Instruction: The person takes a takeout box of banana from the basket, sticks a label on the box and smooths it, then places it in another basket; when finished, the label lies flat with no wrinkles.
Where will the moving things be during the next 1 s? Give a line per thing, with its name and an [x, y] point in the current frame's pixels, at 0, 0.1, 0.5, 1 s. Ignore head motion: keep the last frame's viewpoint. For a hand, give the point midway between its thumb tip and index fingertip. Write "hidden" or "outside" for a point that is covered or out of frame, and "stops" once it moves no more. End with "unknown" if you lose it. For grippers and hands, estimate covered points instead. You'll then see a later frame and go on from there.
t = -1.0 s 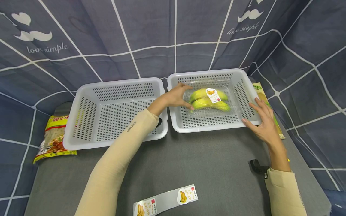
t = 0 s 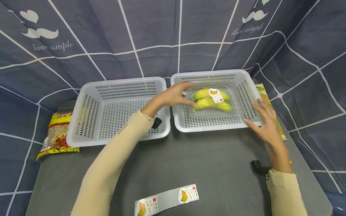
left hand: [196, 95] [195, 96] [186, 118] [156, 136]

